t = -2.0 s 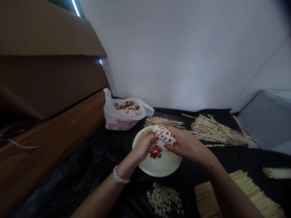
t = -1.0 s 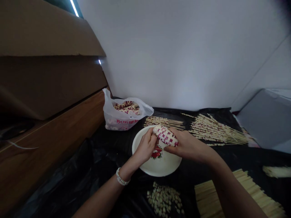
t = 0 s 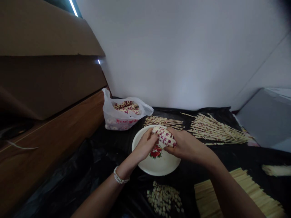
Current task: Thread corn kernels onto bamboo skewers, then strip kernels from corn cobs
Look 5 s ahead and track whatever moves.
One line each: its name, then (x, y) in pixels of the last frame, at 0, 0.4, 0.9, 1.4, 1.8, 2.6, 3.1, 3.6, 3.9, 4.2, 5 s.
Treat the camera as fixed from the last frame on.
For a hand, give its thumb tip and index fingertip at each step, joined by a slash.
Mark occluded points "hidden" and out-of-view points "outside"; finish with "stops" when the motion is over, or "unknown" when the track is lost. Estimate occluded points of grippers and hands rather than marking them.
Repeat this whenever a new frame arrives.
left hand: (158, 135)/(160, 133) (157, 136)/(158, 134) (159, 134)/(160, 133) (157, 136)/(160, 132) (158, 141)/(160, 132) (158, 137)/(159, 132) (157, 134)/(159, 134) (155, 131)/(158, 137) (157, 132)/(158, 137) (156, 133)/(159, 140) (157, 137)/(155, 137)
right hand: (167, 146)/(165, 136) (167, 147)/(166, 137) (168, 146)/(167, 136) (168, 147)/(168, 138) (168, 147)/(166, 137) (170, 146)/(166, 135) (170, 143)/(167, 133) (170, 145)/(165, 131) (170, 144)/(165, 131) (168, 142)/(164, 130) (166, 144)/(161, 130)

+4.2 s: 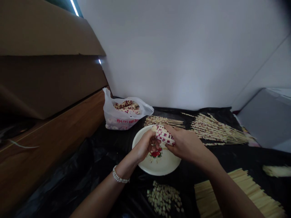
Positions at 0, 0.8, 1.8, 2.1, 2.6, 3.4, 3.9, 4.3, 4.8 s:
purple and white corn cob with a pale tip: (164, 134) (161, 137) (162, 135) (164, 134) (164, 135) (171, 127) (183, 127) (180, 129) (179, 130)
left hand: (156, 133)/(159, 140) (157, 137)/(156, 137) (157, 142)/(156, 137) (159, 134)/(158, 136) (160, 140)/(158, 136) (151, 126)/(156, 136) (167, 136)/(172, 145) (168, 143)/(175, 153) (170, 151)/(174, 151)
right hand: (169, 142)/(164, 129) (167, 144)/(161, 130) (167, 143)/(162, 130) (168, 142)/(164, 130) (169, 143)/(164, 129) (166, 136)/(165, 118) (190, 109)/(179, 117) (184, 112)/(175, 119) (181, 113)/(174, 119)

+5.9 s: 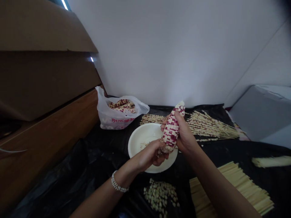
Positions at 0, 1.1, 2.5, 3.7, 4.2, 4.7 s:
left hand: (167, 145)/(169, 149) (164, 150)/(167, 150) (167, 149)/(169, 148) (164, 141)/(168, 148) (165, 137)/(167, 144) (159, 145)/(165, 148)
right hand: (174, 111)/(168, 118) (171, 114)/(168, 118) (171, 114)/(168, 119) (177, 109)/(170, 116) stops

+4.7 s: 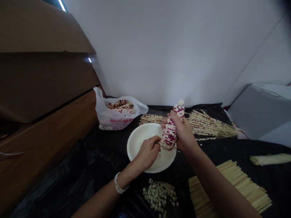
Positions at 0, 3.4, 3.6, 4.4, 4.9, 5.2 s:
purple and white corn cob with a pale tip: (172, 125) hidden hidden (123, 104) stops
purple and cream speckled corn cob: hidden (100, 94) (107, 96) (171, 117) (173, 120) (172, 121)
right hand: (171, 112)/(169, 115) (117, 110)/(117, 106) unknown

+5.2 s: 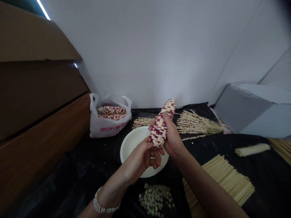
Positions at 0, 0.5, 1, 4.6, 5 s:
left hand: (156, 143)/(160, 145) (158, 152)/(159, 146) (158, 144)/(161, 144) (158, 147)/(159, 144) (157, 145)/(160, 145)
right hand: (164, 113)/(157, 117) (164, 112)/(159, 118) (166, 112)/(160, 117) (162, 118)/(160, 122) (166, 115)/(163, 120)

